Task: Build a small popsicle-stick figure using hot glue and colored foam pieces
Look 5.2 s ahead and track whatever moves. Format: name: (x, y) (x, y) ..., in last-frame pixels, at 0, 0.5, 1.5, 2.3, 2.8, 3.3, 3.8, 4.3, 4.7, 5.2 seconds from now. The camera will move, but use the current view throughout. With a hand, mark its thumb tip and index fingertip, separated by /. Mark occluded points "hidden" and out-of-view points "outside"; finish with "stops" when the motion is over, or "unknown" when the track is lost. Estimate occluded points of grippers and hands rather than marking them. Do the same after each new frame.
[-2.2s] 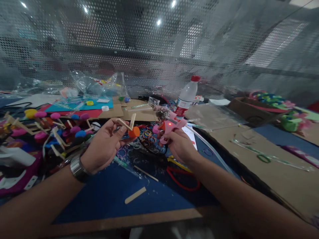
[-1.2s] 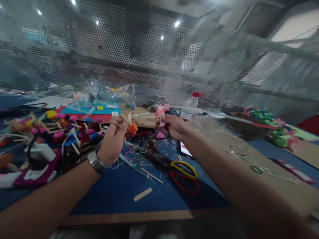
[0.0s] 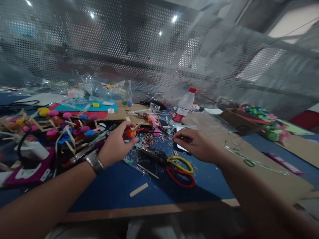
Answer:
popsicle-stick figure with orange cap: (131, 131) (133, 134) (133, 133) (135, 131) (139, 132) (139, 133) (140, 133) stops
pink hot glue gun: (153, 120) (153, 120) (154, 120) (182, 120) (177, 125) stops
pink bottle cap: (157, 133) (157, 132) (163, 139) stops
left hand: (138, 138)/(137, 127) (138, 141)/(139, 130) (134, 129)/(133, 122) (136, 130)/(136, 128) (137, 136)/(142, 130) (138, 136)/(143, 132) (139, 137)/(144, 133) stops
right hand: (173, 140)/(172, 142) (155, 135)/(158, 134) (152, 120)/(154, 125) (170, 132)/(175, 138) (166, 137)/(172, 139) (169, 139)/(172, 139) (170, 139)/(174, 140) (170, 139)/(176, 140) stops

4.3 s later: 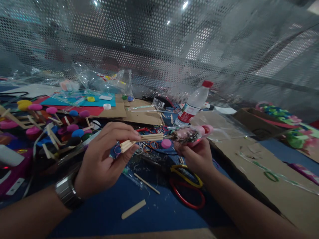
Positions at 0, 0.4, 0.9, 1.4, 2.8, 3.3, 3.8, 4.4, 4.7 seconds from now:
popsicle-stick figure with orange cap: (136, 140) (137, 141) (138, 142) (137, 141) (137, 141) (137, 141) (137, 140) (123, 126) (126, 130)
pink hot glue gun: (191, 134) (191, 134) (192, 133) (193, 134) (194, 134) (194, 134) (194, 133) (173, 112) (156, 103)
left hand: (135, 145)/(141, 141) (136, 145)/(142, 141) (136, 146)/(143, 143) (135, 145)/(142, 142) (135, 145)/(142, 143) (135, 146)/(142, 143) (136, 143)/(140, 139) (127, 122)/(124, 121) (131, 126)/(125, 122)
right hand: (175, 145)/(182, 147) (177, 145)/(184, 148) (177, 145)/(183, 149) (178, 146)/(184, 147) (179, 146)/(183, 147) (177, 146)/(183, 147) (172, 142)/(178, 144) (166, 124)/(170, 123) (153, 109)/(157, 110)

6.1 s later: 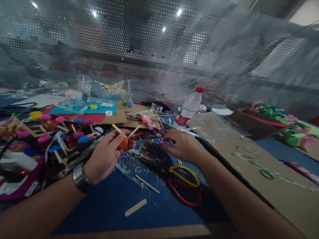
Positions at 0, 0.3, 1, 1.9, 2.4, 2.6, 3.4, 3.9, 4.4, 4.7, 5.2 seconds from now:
popsicle-stick figure with orange cap: (125, 139) (126, 143) (124, 139) (128, 147) (128, 151) (127, 151) (131, 155) stops
pink bottle cap: (166, 143) (167, 145) (160, 141) (159, 151) (159, 152) (159, 151) (160, 153) (160, 154) stops
left hand: (124, 133)/(129, 133) (129, 138)/(131, 136) (136, 140)/(131, 137) (137, 149)/(135, 149) (141, 153)/(132, 154) (142, 152)/(132, 152) (144, 156)/(144, 153) stops
right hand: (162, 144)/(163, 143) (162, 147)/(164, 147) (156, 145)/(154, 135) (154, 156)/(160, 147) (155, 158)/(160, 148) (155, 158)/(160, 147) (156, 161)/(162, 150) (157, 161)/(161, 150) (157, 161)/(161, 151) stops

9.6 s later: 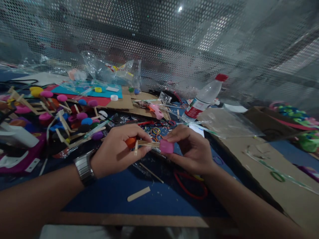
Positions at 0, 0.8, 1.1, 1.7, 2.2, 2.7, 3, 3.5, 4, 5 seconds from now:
popsicle-stick figure with orange cap: (136, 143) (141, 137) (148, 137) (158, 151) (170, 164) (175, 162) (176, 164) (174, 168) (167, 167) (168, 175)
pink bottle cap: (166, 147) (169, 135) (171, 130) (171, 134) (162, 139) (160, 141) (160, 143) (161, 141) (164, 139) (172, 138)
left hand: (149, 147)/(150, 143) (143, 149)/(149, 127) (147, 156)/(157, 129) (159, 179)/(163, 143) (164, 189)/(163, 155) (165, 178)/(164, 157) (166, 178)/(165, 161) (164, 180)/(166, 166) (166, 189)/(164, 159) (167, 202)/(177, 174)
right hand: (162, 153)/(169, 145) (164, 143)/(168, 130) (171, 136)/(168, 124) (173, 141)/(165, 128) (166, 144)/(155, 131) (164, 149)/(157, 135) (164, 152)/(157, 136) (165, 156)/(158, 136) (169, 145)/(161, 131) (177, 142)/(170, 131)

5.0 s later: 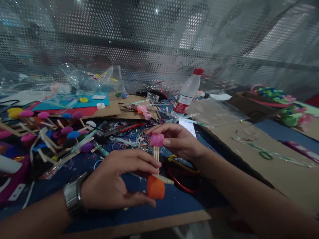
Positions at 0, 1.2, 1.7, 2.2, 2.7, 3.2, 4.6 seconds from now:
popsicle-stick figure with orange cap: (157, 179) (156, 180) (156, 180) (147, 158) (129, 142) (124, 148) (124, 149)
pink bottle cap: (157, 140) (158, 141) (157, 141) (160, 130) (158, 133) (155, 143) (154, 145)
left hand: (158, 208)/(164, 177) (157, 207)/(162, 177) (156, 206)/(162, 177) (143, 173)/(155, 147) (141, 151)/(138, 136) (137, 149)/(138, 146) (135, 149)/(136, 144)
right hand: (162, 143)/(154, 133) (163, 145)/(156, 133) (162, 146)/(155, 134) (164, 135)/(159, 121) (159, 144)/(157, 127) (155, 157)/(158, 139) (152, 159)/(156, 141)

